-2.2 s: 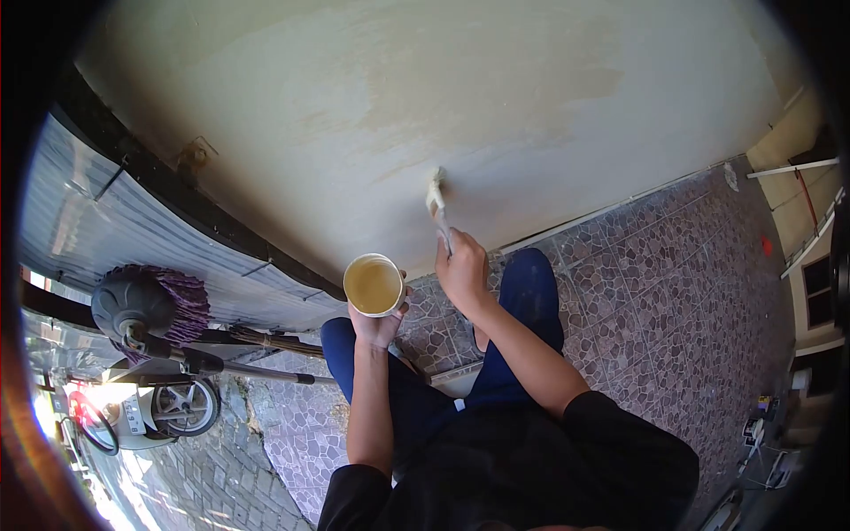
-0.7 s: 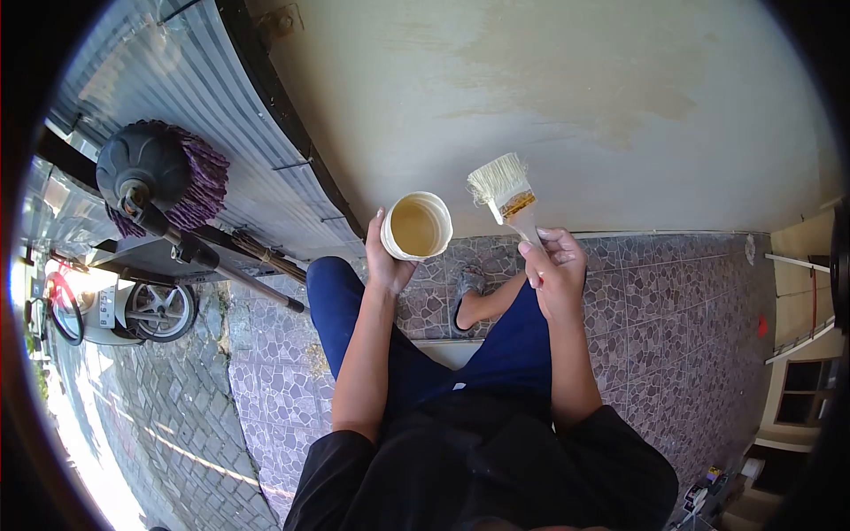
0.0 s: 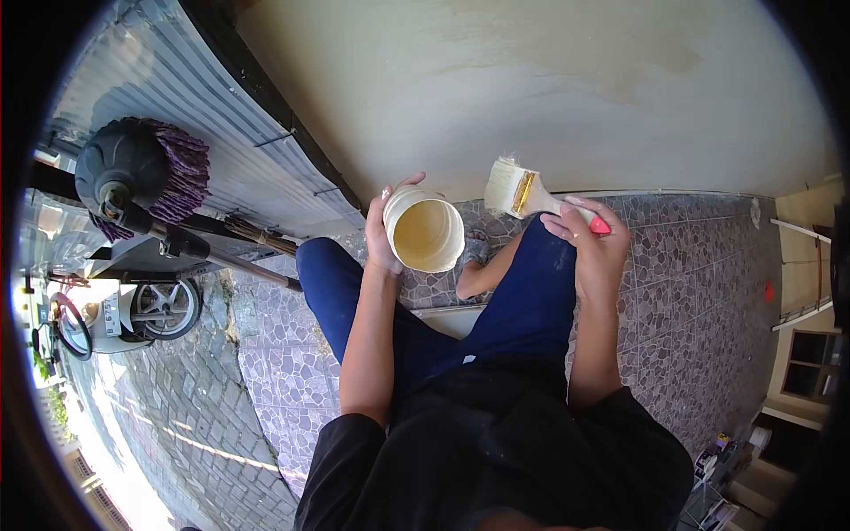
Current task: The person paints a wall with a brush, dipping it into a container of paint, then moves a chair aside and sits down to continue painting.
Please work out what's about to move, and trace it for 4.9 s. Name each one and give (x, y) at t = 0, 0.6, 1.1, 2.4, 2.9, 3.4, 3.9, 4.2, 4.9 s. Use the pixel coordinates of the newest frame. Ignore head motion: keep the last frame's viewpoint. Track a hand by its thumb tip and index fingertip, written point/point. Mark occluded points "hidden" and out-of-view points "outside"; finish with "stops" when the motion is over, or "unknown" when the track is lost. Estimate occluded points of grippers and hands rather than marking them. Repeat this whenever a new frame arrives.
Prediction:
small white paint container: (424, 230) (408, 215) (414, 204) (430, 214) (431, 219) (431, 222) (435, 224) (433, 224) (437, 210)
paintbrush with red-tipped handle: (538, 198) (511, 202) (474, 230) (457, 218) (458, 224) (465, 226) (471, 229) (468, 230) (482, 219)
left hand: (385, 186)/(423, 176) (370, 191)/(404, 178) (377, 191)/(407, 173) (385, 189)/(412, 171) (388, 190)/(416, 172) (391, 190)/(421, 175) stops
right hand: (567, 204)/(565, 195) (573, 211)/(556, 207) (516, 242)/(523, 240) (454, 218)/(472, 213) (451, 225)/(469, 223) (458, 222)/(475, 225) (464, 225)/(482, 222) (456, 226)/(474, 223) (484, 229)/(507, 219)

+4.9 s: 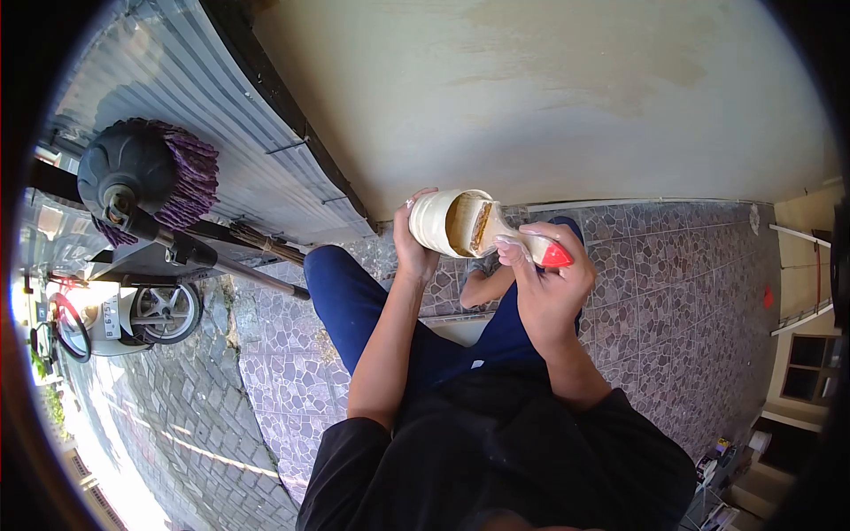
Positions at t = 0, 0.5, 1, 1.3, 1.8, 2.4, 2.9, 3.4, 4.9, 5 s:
small white paint container: (449, 222) (448, 218) (448, 215) (446, 209) (445, 206) (453, 204) (423, 200) (410, 203) (345, 218) (348, 219)
paintbrush with red-tipped handle: (499, 234) (508, 223) (512, 220) (518, 212) (525, 195) (513, 182) (480, 144) outside hidden outside
left hand: (407, 200)/(436, 187) (399, 200)/(425, 186) (398, 200)/(420, 186) (400, 197)/(424, 184) (404, 197)/(433, 191) (414, 199)/(443, 194) (389, 201)/(417, 194) (377, 203)/(406, 195) (322, 222)/(353, 203) (325, 222)/(356, 204)
right hand: (502, 243)/(524, 234) (515, 225)/(517, 228) (509, 217)/(510, 212) (515, 210)/(516, 203) (540, 193)/(536, 189) (535, 190)/(527, 184) (507, 149)/(494, 147) unknown

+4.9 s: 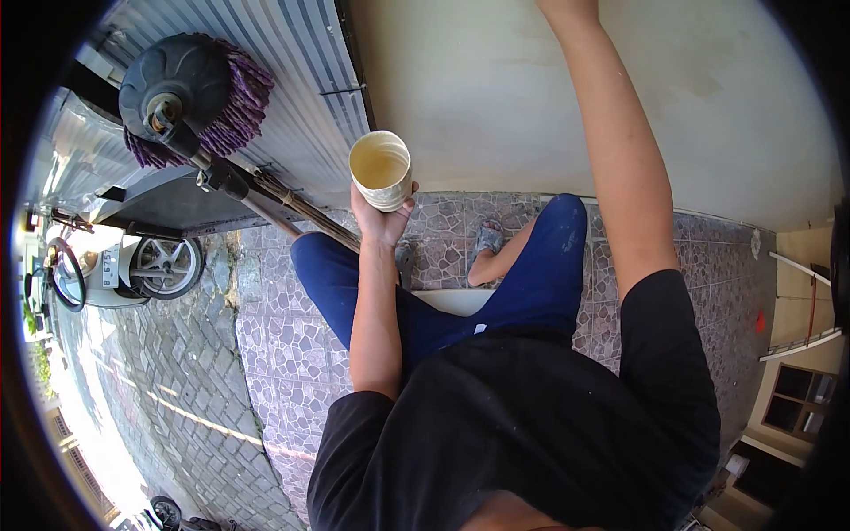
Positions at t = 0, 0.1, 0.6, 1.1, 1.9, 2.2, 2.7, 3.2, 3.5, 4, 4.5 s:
small white paint container: (381, 170) (384, 172) (404, 167) (408, 167) (422, 166) (425, 167) (429, 166) stops
left hand: (357, 171)/(391, 158) (361, 172)/(393, 158) (373, 164)/(411, 154) (377, 165)/(414, 155) (391, 160)/(427, 153) (395, 160)/(429, 154) (399, 159)/(436, 154) stops

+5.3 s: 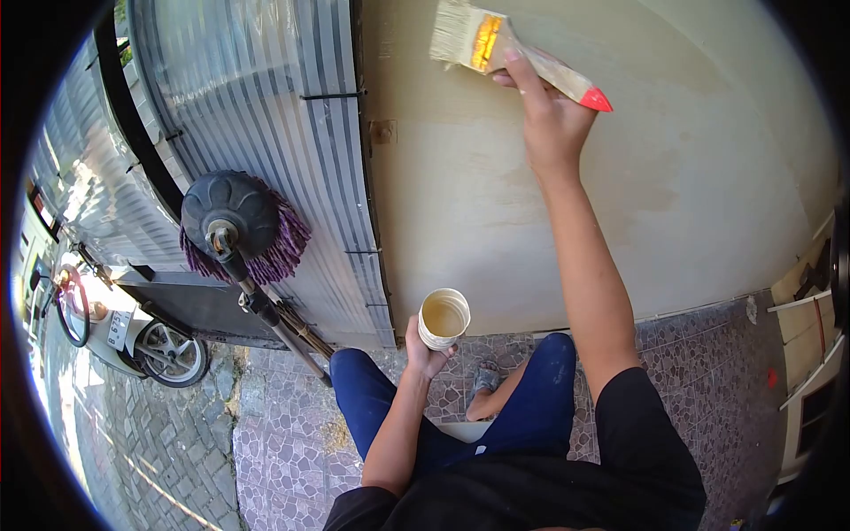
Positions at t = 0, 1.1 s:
paintbrush with red-tipped handle: (513, 53) (525, 77)
right hand: (517, 56)/(517, 54) (513, 77)/(516, 59)

